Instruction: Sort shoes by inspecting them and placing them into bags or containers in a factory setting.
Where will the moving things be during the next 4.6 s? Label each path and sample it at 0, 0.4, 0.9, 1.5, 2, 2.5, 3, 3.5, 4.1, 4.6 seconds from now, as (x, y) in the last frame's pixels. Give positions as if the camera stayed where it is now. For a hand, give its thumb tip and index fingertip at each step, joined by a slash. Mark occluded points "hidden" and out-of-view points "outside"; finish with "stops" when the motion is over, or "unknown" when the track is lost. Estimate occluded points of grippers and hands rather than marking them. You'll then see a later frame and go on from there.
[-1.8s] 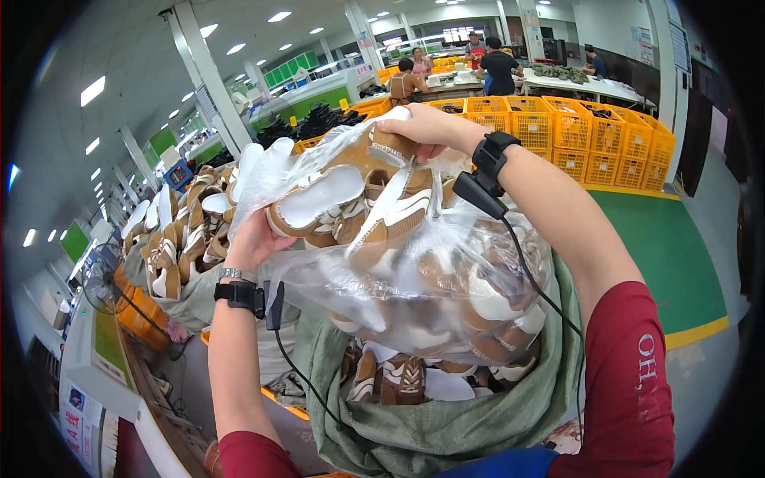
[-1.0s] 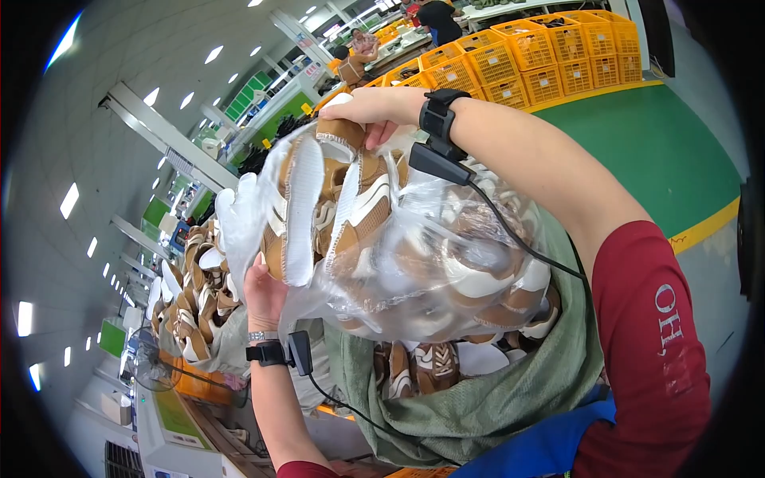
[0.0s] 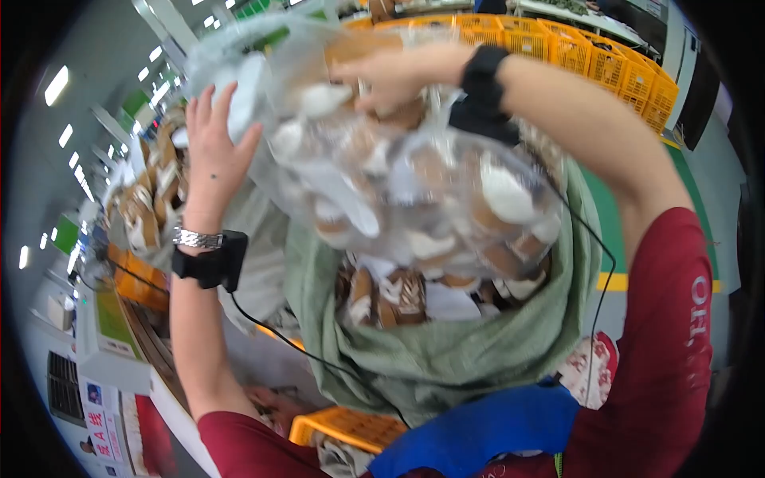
clear plastic bag of shoes: (400, 167) (407, 193) (407, 193) (407, 193) (407, 193) (407, 193) (407, 193) (407, 193) (407, 193) (400, 163)
green woven sack: (436, 353) (436, 353) (439, 371) (430, 367) (423, 368) (419, 373) (412, 400) stops
brown and white shoe: (360, 296) (360, 296) (360, 296) (360, 296) (319, 290) (307, 299) (322, 333) (332, 345) (355, 368) (469, 45)
left hand: (249, 131)/(231, 88) (360, 361)/(357, 328) (366, 329)/(346, 313) (327, 301)/(318, 286) (318, 309)/(319, 294) (307, 313)/(303, 296) (281, 336)/(297, 311) (296, 322)/(300, 293) (304, 296)/(305, 293) (288, 128)/(240, 93)
right hand: (355, 111)/(325, 87) (479, 367)/(458, 336) (459, 396)/(460, 392) (459, 387)/(458, 384) (459, 392)/(461, 390) (459, 406)/(461, 403) (407, 412)/(385, 383) (397, 419)/(394, 415) (409, 436)/(412, 427) (623, 105)/(583, 70)

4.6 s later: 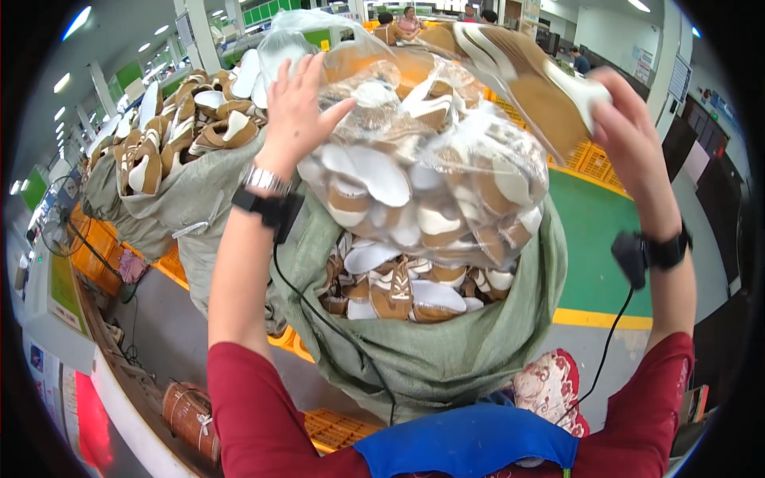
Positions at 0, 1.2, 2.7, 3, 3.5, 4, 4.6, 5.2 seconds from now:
clear plastic bag of shoes: (418, 161) (419, 155) (429, 180) stops
brown and white shoe: (391, 290) (391, 290) (370, 257) (332, 282) (365, 303) (387, 283) (357, 274) (376, 277)
brown and white shoe: (436, 301) (436, 301) (426, 298) (427, 295) hidden hidden (432, 290) (456, 297)
left hand: (350, 103)/(321, 61) (399, 186)/(401, 179) (346, 261)/(366, 241) (289, 236)/(294, 236) (304, 256)/(310, 255) (379, 333)/(362, 317) (389, 317)/(384, 304) (372, 280)/(436, 299)
right hand: (593, 110)/(576, 99) (390, 95)/(392, 87) (456, 323)/(452, 308) (456, 315)/(453, 297) (441, 308)/(424, 299) (424, 301)/(410, 286) (461, 295)/(469, 287) (516, 232)/(497, 245)

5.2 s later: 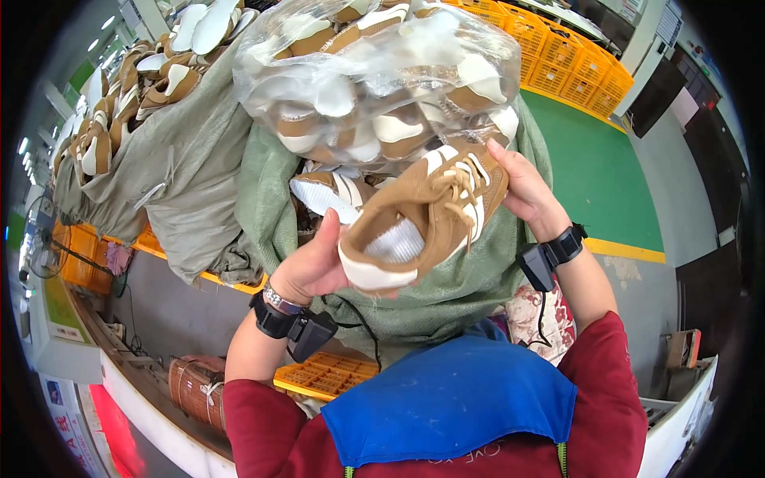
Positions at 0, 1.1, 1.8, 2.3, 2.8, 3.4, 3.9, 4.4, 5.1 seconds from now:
clear plastic bag of shoes: (380, 84) (383, 79) (364, 86) (382, 99) stops
green woven sack: (412, 305) (412, 305) (412, 305) (412, 305) (426, 280) (460, 257) (521, 231) (521, 231) (457, 292)
brown and white shoe: (424, 215) outside hidden hidden hidden hidden hidden hidden hidden
brown and white shoe: hidden hidden hidden (465, 190) (483, 195) (497, 186) (474, 257) (432, 236) (370, 206)
brown and white shoe: hidden (429, 230) (429, 230) (429, 230) (429, 230) (429, 230) (429, 230) (420, 237) (408, 246)
left hand: (320, 204)/(402, 219) (287, 103)/(288, 78) (229, 109)/(243, 93) (286, 169)/(287, 114) (422, 313)/(421, 295) (476, 298)/(475, 284) (408, 230)/(450, 206) (364, 235)/(375, 219) (417, 300)/(407, 288)
right hand: (490, 139)/(470, 156) outside (322, 131)/(290, 124) (424, 70)/(405, 75) (484, 213)/(490, 190) (490, 215)/(488, 200) (548, 318)/(542, 311) (502, 251)/(494, 231) (457, 231)/(441, 224)

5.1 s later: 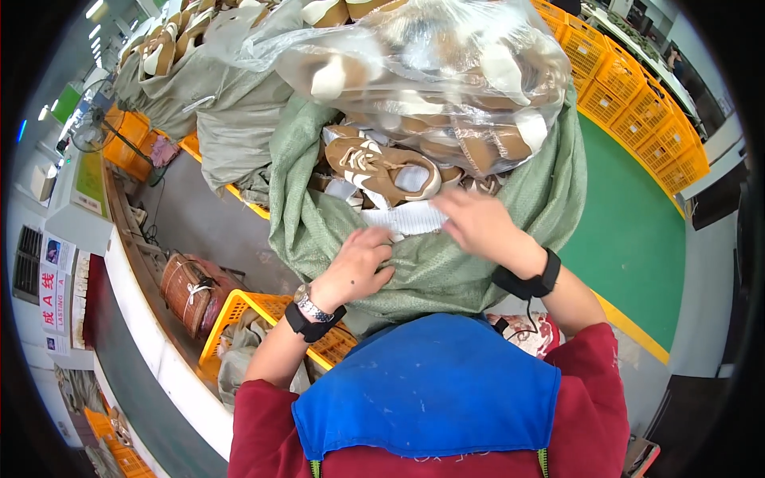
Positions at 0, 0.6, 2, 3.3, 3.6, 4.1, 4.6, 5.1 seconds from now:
clear plastic bag of shoes: (424, 84) (424, 84) (424, 84) (417, 44) (443, 63) stops
green woven sack: (418, 275) (424, 275) (411, 271) (411, 271) (411, 271) (433, 269) (415, 260) (411, 261)
brown and white shoe: (406, 219) (407, 220) (358, 193) (338, 15) hidden hidden hidden hidden
left hand: (391, 271)/(386, 255) (389, 294)/(384, 287) (322, 194)/(366, 179) (302, 40)/(307, 34) (362, 100)/(377, 63) (417, 269)/(436, 248) (422, 287)/(450, 276) (425, 286)/(455, 271)
right hand: (458, 223)/(445, 209) (452, 233)/(443, 217) (402, 288)/(398, 236) (390, 26)/(356, 11) (462, 132)/(453, 128) (500, 233)/(508, 225) (478, 247)/(472, 216) (461, 234)/(463, 212)

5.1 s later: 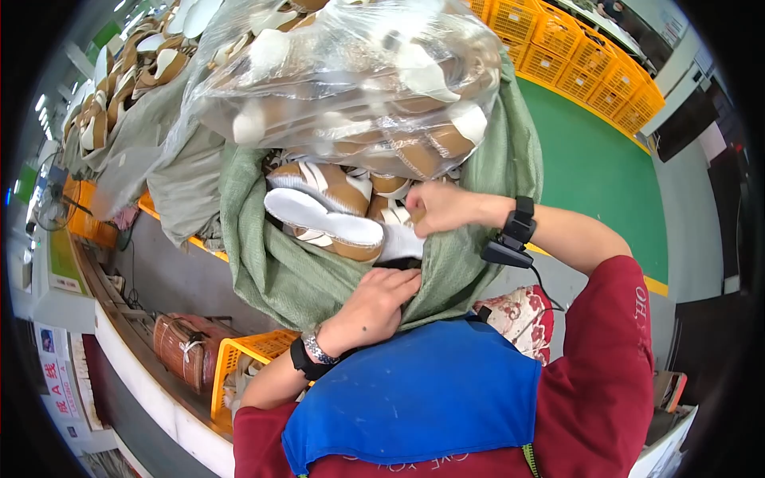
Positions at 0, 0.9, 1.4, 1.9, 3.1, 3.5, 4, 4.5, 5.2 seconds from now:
green woven sack: (371, 287) (367, 267) (373, 278) stops
brown and white shoe: hidden (495, 177) (492, 183) (488, 178) (440, 236) (399, 226) (362, 201) (352, 211) (352, 211)
brown and white shoe: hidden hidden hidden hidden hidden hidden hidden (477, 147) (575, 144)
left hand: (395, 303)/(421, 281) (450, 281)/(444, 234) (458, 293)/(463, 250) (463, 307)/(473, 276) (388, 172)/(384, 161) (296, 187)/(305, 178) (352, 248)/(346, 204) (428, 279)/(433, 243) (428, 257)/(429, 230)
right hand: (420, 240)/(417, 216) (508, 187)/(514, 182) (500, 208)/(490, 169) (505, 165)/(497, 159) (542, 249)/(495, 239) (463, 275)/(447, 249) (428, 222)/(422, 207) (471, 175)/(459, 149) (614, 180)/(602, 168)

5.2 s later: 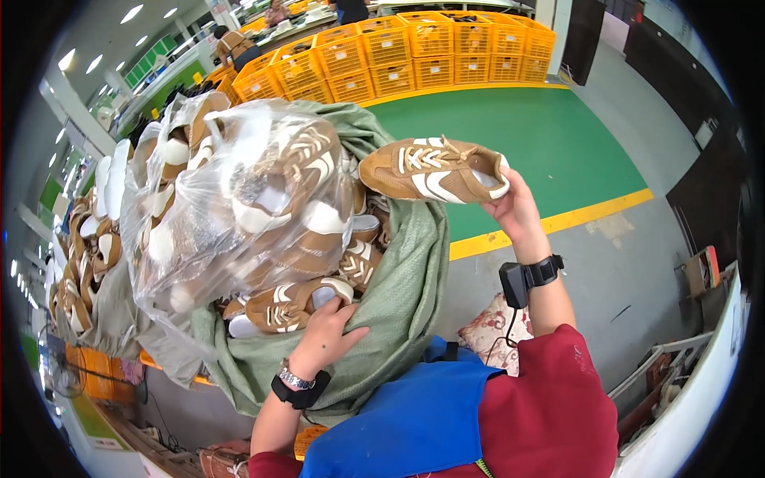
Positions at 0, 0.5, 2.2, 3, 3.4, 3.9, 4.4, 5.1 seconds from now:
green woven sack: (359, 341) (359, 341) (377, 354) (354, 333) (359, 309) (363, 309) (364, 320) (351, 323)
brown and white shoe: (433, 171) (314, 292) (281, 305) stops
brown and white shoe: hidden hidden hidden (357, 188) (349, 176) (366, 172) (353, 173) hidden
left hand: (364, 332)/(356, 309) (371, 354)/(358, 329) (346, 374)/(327, 363) (266, 331)/(274, 345) (279, 335)/(273, 337) (279, 341)/(274, 342) (281, 348)/(273, 344) (332, 376)/(291, 367)
right hand: (502, 168)/(489, 162) (372, 283)/(358, 238) (394, 289)/(398, 282) (406, 187)/(411, 182) (350, 184)/(361, 181) (372, 161)/(369, 166) (362, 195)/(370, 173) (380, 268)/(364, 248)

